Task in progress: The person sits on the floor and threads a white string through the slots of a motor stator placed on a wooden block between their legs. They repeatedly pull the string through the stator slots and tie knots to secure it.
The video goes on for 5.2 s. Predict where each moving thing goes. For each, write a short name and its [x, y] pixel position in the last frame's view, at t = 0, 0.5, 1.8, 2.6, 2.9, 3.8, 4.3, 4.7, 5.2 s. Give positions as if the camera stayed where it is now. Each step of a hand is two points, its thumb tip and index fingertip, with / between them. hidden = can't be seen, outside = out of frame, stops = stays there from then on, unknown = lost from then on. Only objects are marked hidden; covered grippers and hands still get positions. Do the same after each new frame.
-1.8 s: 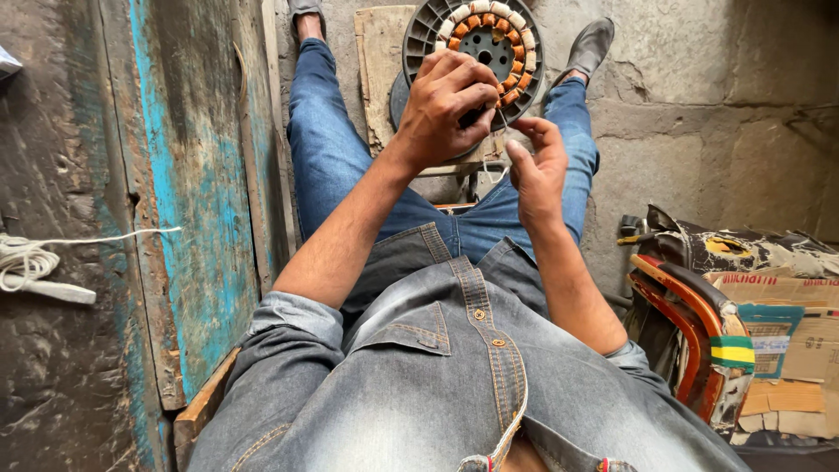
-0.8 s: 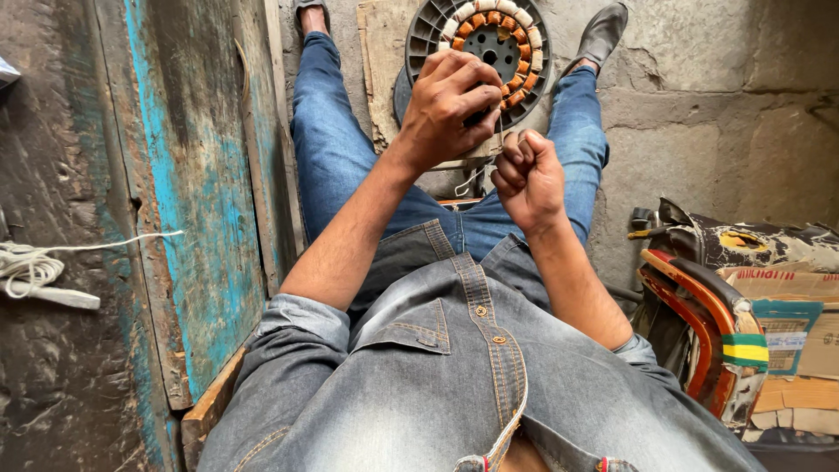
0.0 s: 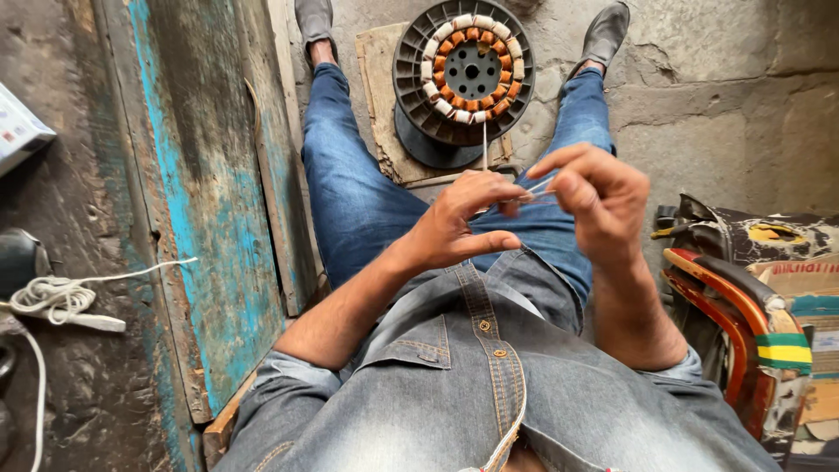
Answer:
white lacing string: [505, 187] [478, 155] [493, 170] [494, 174] [495, 176] [531, 139] [544, 109] [543, 71] [512, 57]
left hand: [518, 245]/[528, 199] [509, 207]/[508, 194] [515, 213]/[513, 213] [477, 182]/[487, 180] [475, 173]/[480, 166] [478, 174]/[485, 162] [464, 188]/[459, 181] stops
right hand: [564, 181]/[553, 188] [510, 197]/[517, 167] [629, 150]/[541, 138] [498, 199]/[492, 196] [500, 202]/[493, 200] [539, 126]/[542, 123] [553, 66]/[558, 63] [541, 48]/[544, 46] [516, 37]/[514, 38]

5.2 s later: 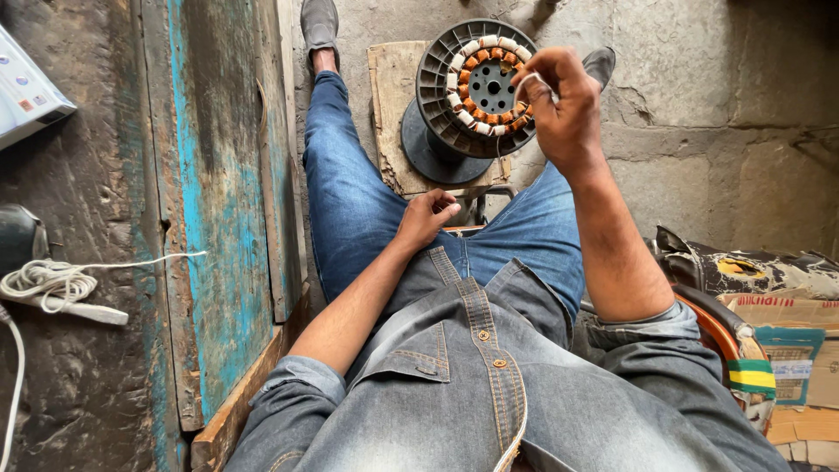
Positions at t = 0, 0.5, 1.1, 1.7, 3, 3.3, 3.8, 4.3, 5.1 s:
white lacing string: [524, 87] [501, 86] [495, 115] [518, 120] [484, 166] [476, 180] [487, 188] [487, 190] [482, 220]
right hand: [530, 69]/[528, 69] [502, 80]/[504, 78] [496, 111]/[500, 102] [490, 159]/[492, 170] [522, 248]/[529, 250] [502, 155]/[506, 141] [497, 158]/[502, 132] [501, 143]/[507, 128] [544, 241]/[537, 248]

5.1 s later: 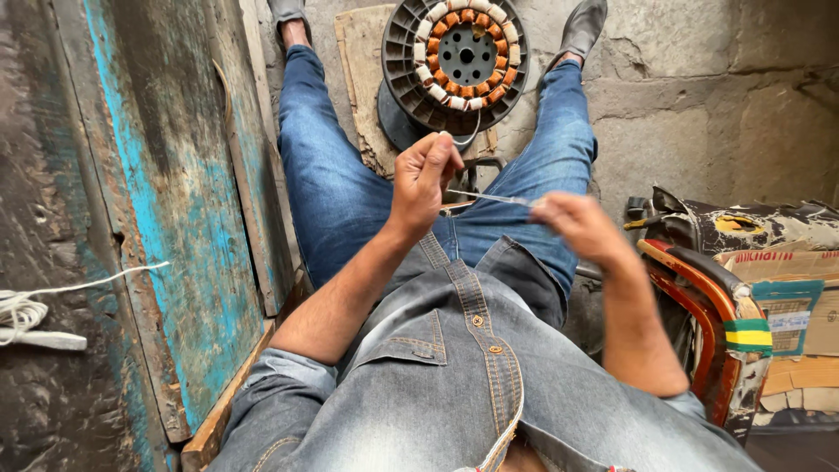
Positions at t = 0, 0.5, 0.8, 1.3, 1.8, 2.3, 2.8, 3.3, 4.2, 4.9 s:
white lacing string: [472, 194] [461, 172] [456, 194] [470, 196] [450, 139] [500, 114] [514, 102] [510, 101] [511, 104] [511, 127]
left hand: [441, 141]/[453, 172] [465, 174]/[412, 136] [480, 190]/[476, 169] [492, 190]/[482, 161] [462, 219]/[439, 190] [436, 187]/[413, 156] [436, 186]/[418, 160] [436, 186]/[424, 170] [438, 190]/[428, 179] [436, 187]/[428, 176]
right hand: [539, 210]/[533, 219] [521, 175]/[512, 162] [500, 155]/[495, 144] [496, 152]/[496, 142] [498, 83]/[499, 77] [489, 73]/[490, 68] [483, 79]/[482, 73] [488, 76]/[488, 71] [494, 88]/[490, 84] [518, 129]/[521, 120]

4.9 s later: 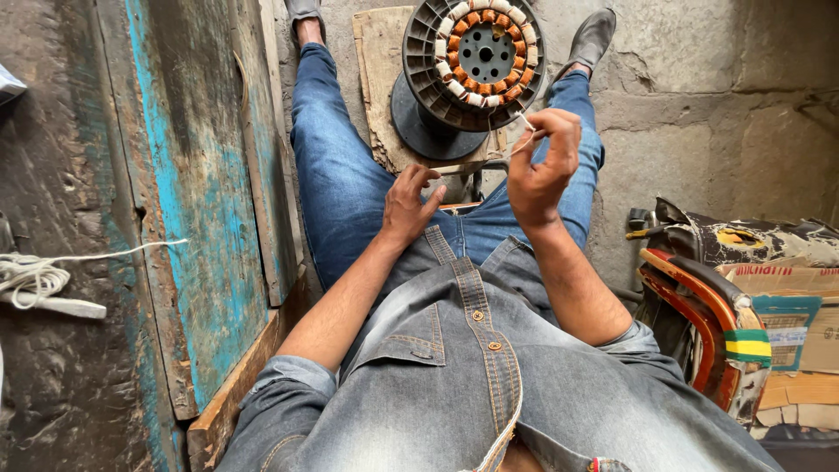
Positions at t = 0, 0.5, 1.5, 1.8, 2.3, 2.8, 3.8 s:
white lacing string: [522, 128] [511, 114] [500, 116] [496, 117] [496, 121] [476, 156] [485, 164]
left hand: [444, 187]/[436, 175] [443, 187]/[436, 177] [444, 187]/[437, 178] [444, 187]/[437, 178] [444, 186]/[437, 179] [459, 163]/[473, 165] [470, 217]/[469, 226]
right hand: [529, 131]/[532, 121] [494, 125]/[506, 119] [492, 126]/[494, 119] [491, 119]/[500, 119] [505, 149]/[511, 152] [472, 248]/[473, 240] [503, 126]/[506, 110]

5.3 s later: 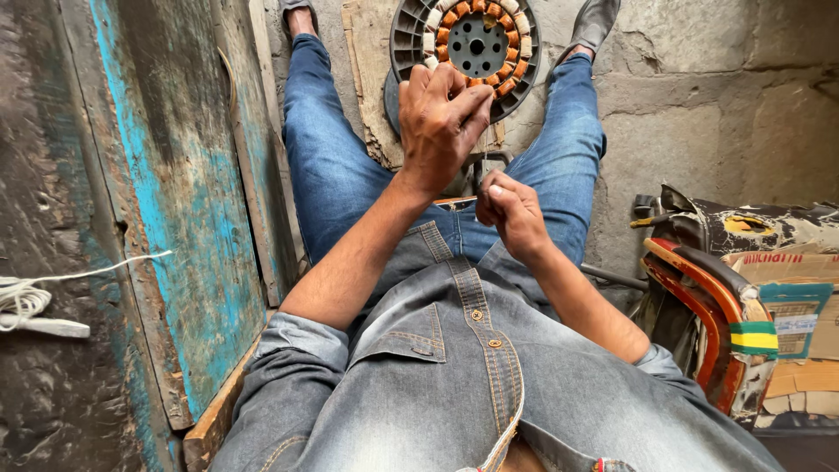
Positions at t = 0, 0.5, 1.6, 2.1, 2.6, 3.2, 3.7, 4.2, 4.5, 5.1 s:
white lacing string: [484, 164] [492, 157] [493, 168] [551, 96] [546, 122] [524, 176] [518, 167] [560, 102] [555, 97] [543, 94]
left hand: [490, 101]/[488, 91] [496, 108]/[488, 105] [480, 173]/[471, 172] [464, 200]/[460, 176] [452, 195]/[446, 177] [470, 178]/[475, 182] [478, 173]/[466, 173] [447, 177]/[435, 161] stops
right hand: [494, 186]/[493, 203] [507, 168]/[517, 194] [579, 185]/[574, 185] [571, 66]/[565, 61] [543, 101]/[527, 92] [487, 168]/[486, 156] [501, 138]/[502, 131] [538, 58]/[541, 55] [535, 57]/[540, 50] [519, 56]/[520, 52]

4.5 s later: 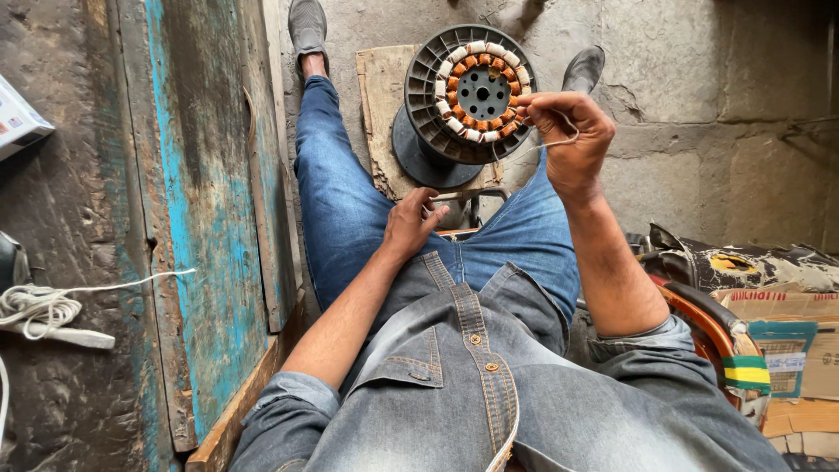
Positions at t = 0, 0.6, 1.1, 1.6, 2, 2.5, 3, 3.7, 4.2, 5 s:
white lacing string: [551, 142] [540, 138] [519, 116] [523, 140] [519, 152] [532, 139] [461, 149] [496, 137] [496, 168] [479, 187]
left hand: [446, 208]/[436, 194] [447, 208]/[437, 198] [447, 209]/[436, 199] [447, 211]/[436, 202] [447, 210]/[436, 201] [445, 209]/[438, 199] [446, 209]/[438, 200] [447, 208]/[439, 200] [447, 205]/[440, 196] [468, 206]/[469, 221]
right hand: [532, 106]/[536, 101] [518, 105]/[519, 102] [498, 98]/[492, 93] [501, 126]/[499, 117] [497, 137]/[518, 140] [515, 163]/[516, 156] [496, 154]/[506, 153] [514, 202]/[513, 210] [514, 285]/[519, 282] [489, 223]/[492, 217]

